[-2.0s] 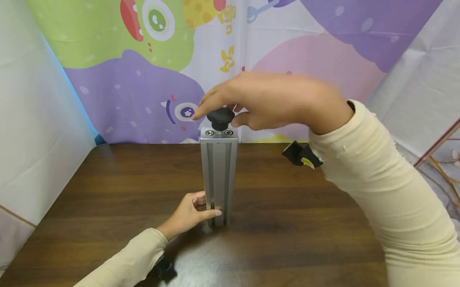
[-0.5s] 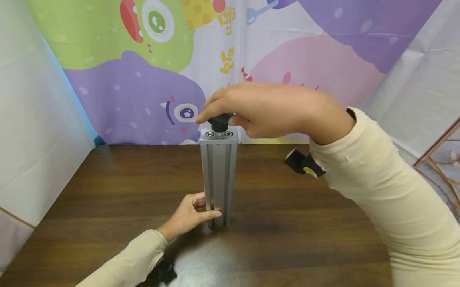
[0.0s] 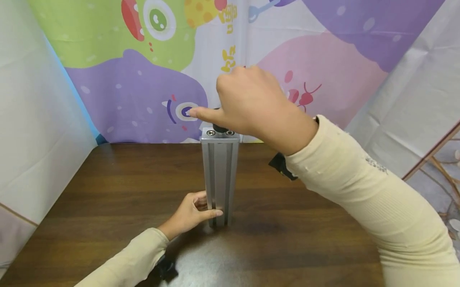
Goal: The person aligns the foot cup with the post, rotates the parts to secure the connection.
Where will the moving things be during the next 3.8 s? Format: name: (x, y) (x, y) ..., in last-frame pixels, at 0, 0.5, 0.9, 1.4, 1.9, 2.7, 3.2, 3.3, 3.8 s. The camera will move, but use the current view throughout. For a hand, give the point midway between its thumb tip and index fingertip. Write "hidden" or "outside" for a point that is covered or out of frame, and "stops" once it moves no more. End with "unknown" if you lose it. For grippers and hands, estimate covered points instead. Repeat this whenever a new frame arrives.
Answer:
right hand: (212, 116) (216, 117) (215, 124) (214, 117) (215, 118) (218, 128) (214, 118) stops

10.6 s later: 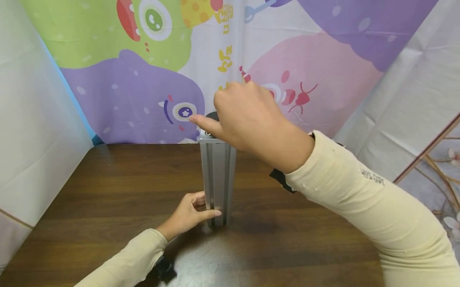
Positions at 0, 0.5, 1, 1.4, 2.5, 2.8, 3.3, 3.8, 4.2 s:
black foot cup with threaded stem: (213, 117) (219, 125) (216, 117) (217, 116) (215, 118) (214, 117) (225, 115) (261, 109) (300, 141)
silver aluminium post: (218, 179) (218, 179) (218, 179) (219, 179) (218, 180) (218, 179) (224, 175) (245, 164) (249, 173)
left hand: (219, 203) (219, 203) (219, 203) (219, 203) (219, 203) (219, 203) (222, 197) (233, 184) (224, 188)
right hand: (211, 123) (213, 126) (211, 121) (212, 120) (212, 123) (213, 121) (224, 114) (261, 106) (291, 138)

